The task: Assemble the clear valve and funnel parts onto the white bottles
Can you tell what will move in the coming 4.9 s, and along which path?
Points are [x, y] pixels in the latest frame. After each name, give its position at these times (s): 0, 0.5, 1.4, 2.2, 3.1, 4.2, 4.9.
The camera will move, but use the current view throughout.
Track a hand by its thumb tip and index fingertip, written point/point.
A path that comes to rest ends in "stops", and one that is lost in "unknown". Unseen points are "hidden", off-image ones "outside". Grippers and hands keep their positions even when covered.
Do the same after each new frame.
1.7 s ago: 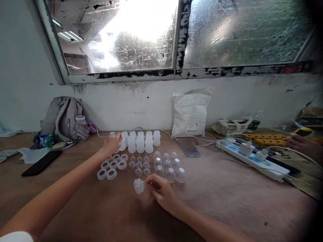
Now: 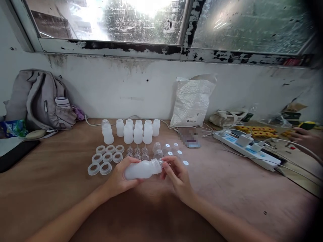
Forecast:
white plastic bottle: [140, 170] [139, 170] [138, 174] [139, 175] [144, 170] [122, 142] [117, 133]
screw collar with clear teat: [157, 165] [156, 166] [155, 172] [156, 172] [155, 157] [130, 131] [115, 123]
left hand: [141, 179]/[141, 165] [141, 179]/[141, 165] [141, 183]/[142, 168] [141, 183]/[141, 168] [149, 185]/[149, 175] [125, 148]/[121, 139] [102, 163]/[105, 158]
right hand: [165, 164]/[163, 162] [165, 165]/[163, 162] [163, 165]/[174, 178] [161, 167]/[166, 175] [144, 152]/[147, 154] [121, 128]/[124, 129] [112, 129]/[113, 122]

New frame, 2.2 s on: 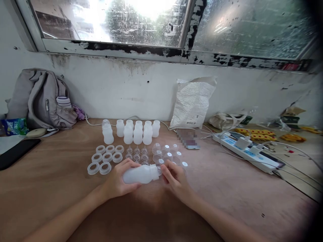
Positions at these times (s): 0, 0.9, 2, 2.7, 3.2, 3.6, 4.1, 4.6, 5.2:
white plastic bottle: [138, 175] [144, 169] [122, 141] [118, 133] [117, 135] stops
screw collar with clear teat: [155, 172] [155, 157] [130, 131] [116, 123] [117, 124] stops
translucent screw collar: [105, 168] [105, 168] [105, 168] [105, 168] [104, 167] [106, 168] [124, 168] [131, 163] [135, 174]
clear silicone teat: [134, 162] [134, 162] [134, 162] [134, 162] [134, 162] [134, 162] [134, 162] [135, 168] [136, 175]
left hand: [140, 182]/[141, 168] [148, 184]/[149, 175] [125, 148]/[121, 139] [102, 162]/[105, 157] [105, 175]/[107, 164] [105, 174]/[107, 165] [123, 172]/[125, 162] [133, 163]/[133, 157] [133, 178]/[137, 165]
right hand: [160, 167]/[165, 175] [144, 152]/[147, 153] [122, 128]/[124, 129] [113, 129]/[114, 122] [115, 132]/[116, 124] [124, 134]/[122, 129] [140, 179]/[133, 180] [140, 178]/[134, 168] [147, 176]/[141, 179]

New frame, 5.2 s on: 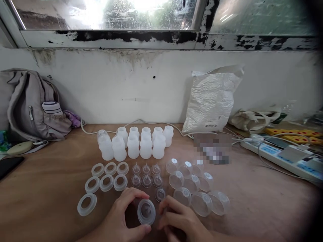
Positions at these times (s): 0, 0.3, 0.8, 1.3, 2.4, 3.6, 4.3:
translucent screw collar: [146, 212] [148, 216] [150, 218] [147, 221] [145, 225] [148, 219] [146, 221]
clear silicone teat: [147, 210] [149, 213] [149, 218] [146, 231] outside [148, 240] outside
left hand: [145, 228]/[148, 202] [145, 229]/[152, 205] [150, 226]/[150, 209] [147, 216]/[144, 218] [146, 220]/[149, 220] [144, 222]/[147, 214] [144, 221]/[145, 216]
right hand: [167, 226]/[158, 232] [167, 224]/[154, 215] [153, 206]/[155, 213] [157, 210]/[152, 195] [148, 218]/[152, 217] [152, 225]/[149, 216] [150, 226]/[150, 219]

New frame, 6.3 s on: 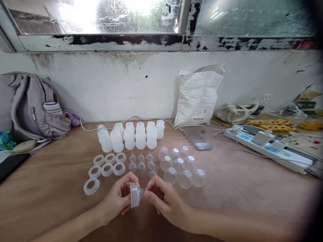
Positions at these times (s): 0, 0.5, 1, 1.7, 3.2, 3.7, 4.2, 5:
white plastic bottle: [129, 139] [129, 139] [130, 138] [140, 177] [141, 174] [142, 177] [142, 179] [153, 162]
translucent screw collar: [135, 196] [148, 192] [168, 152] [160, 157] [156, 162] [157, 168] [158, 170] [167, 147]
clear silicone teat: [141, 194] [153, 183] [175, 149] [167, 154] [160, 157] [162, 164] [164, 166] [171, 142]
left hand: [143, 192]/[137, 189] [132, 189]/[154, 179] [131, 134]/[131, 134] [143, 179]/[146, 171] [148, 179]/[141, 171] [150, 184]/[143, 174] [150, 185]/[145, 177] [157, 173]/[157, 163]
right hand: [145, 193]/[148, 196] [159, 180]/[159, 183] [183, 146]/[182, 150] [172, 151]/[172, 154] [164, 155]/[162, 156] [164, 160]/[168, 163] [163, 158]/[176, 167] [148, 148]/[151, 146]

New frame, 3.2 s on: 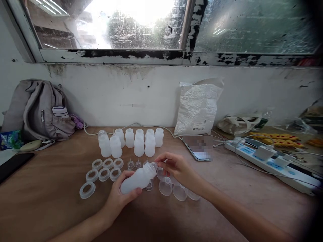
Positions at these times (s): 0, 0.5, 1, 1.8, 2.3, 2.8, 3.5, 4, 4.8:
white plastic bottle: [135, 182] [136, 185] [136, 187] [145, 170] [130, 179] [139, 209] [131, 189] [121, 191] [125, 202]
translucent screw collar: [150, 170] [151, 176] [152, 178] [157, 155] [135, 168] [139, 188] [146, 180] [139, 182] [144, 196]
clear silicone teat: [154, 165] [157, 172] [158, 175] [160, 151] [137, 165] [139, 183] [151, 178] [145, 179] [152, 195]
clear dome cap: [166, 186] [166, 186] [166, 186] [166, 186] [166, 186] [165, 186] [165, 186] [160, 173] [158, 194]
left hand: [141, 187]/[136, 178] [143, 192]/[138, 182] [142, 193]/[139, 185] [149, 181]/[150, 171] [138, 182]/[133, 169] [126, 214]/[131, 183] [131, 200]/[133, 185] [118, 190]/[121, 184] [125, 197]/[126, 197]
right hand: [158, 163]/[156, 165] [158, 169]/[161, 172] [157, 167]/[169, 177] [140, 156]/[142, 154] [122, 173]/[132, 161] [131, 208]/[135, 182] [164, 187]/[164, 180] [167, 181]/[165, 172] [161, 205]/[157, 187]

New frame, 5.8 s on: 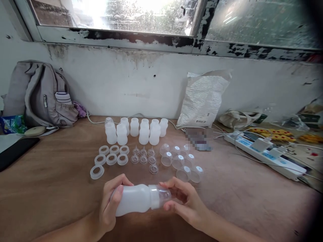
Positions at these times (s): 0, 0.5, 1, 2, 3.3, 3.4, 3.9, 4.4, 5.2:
white plastic bottle: [122, 136] [122, 136] [122, 136] [120, 133] [130, 171] [130, 171] [128, 172] [130, 176] [128, 192]
white plastic bottle: [133, 200] [133, 171] [128, 134] [142, 135] stops
screw collar with clear teat: [121, 128] [121, 128] [121, 128] [119, 123] [137, 156] [138, 156] [140, 157] [145, 165] [144, 182]
translucent screw collar: [154, 197] [147, 158] [128, 122] [143, 125] stops
clear silicone teat: [163, 196] [154, 152] hidden hidden hidden hidden hidden hidden hidden
clear dome cap: [163, 196] [155, 152] [128, 118] hidden [143, 121] stops
clear dome cap: [167, 159] [167, 159] [167, 159] [167, 159] [144, 139] [143, 145] [144, 153] [151, 162] [153, 180]
left hand: [124, 185]/[131, 194] [120, 166]/[128, 161] [108, 148]/[110, 143] [123, 124]/[118, 119] [133, 174]/[130, 157] [133, 173]/[130, 160] [133, 170]/[133, 159] [136, 178]/[136, 164] [120, 179]/[130, 185]
right hand: [163, 207]/[163, 194] [156, 159]/[149, 143] [130, 123]/[128, 116] [137, 125]/[133, 112] [150, 140]/[146, 132] [148, 141]/[144, 135] [147, 146]/[151, 149] [147, 147]/[161, 156] [147, 165]/[157, 175]

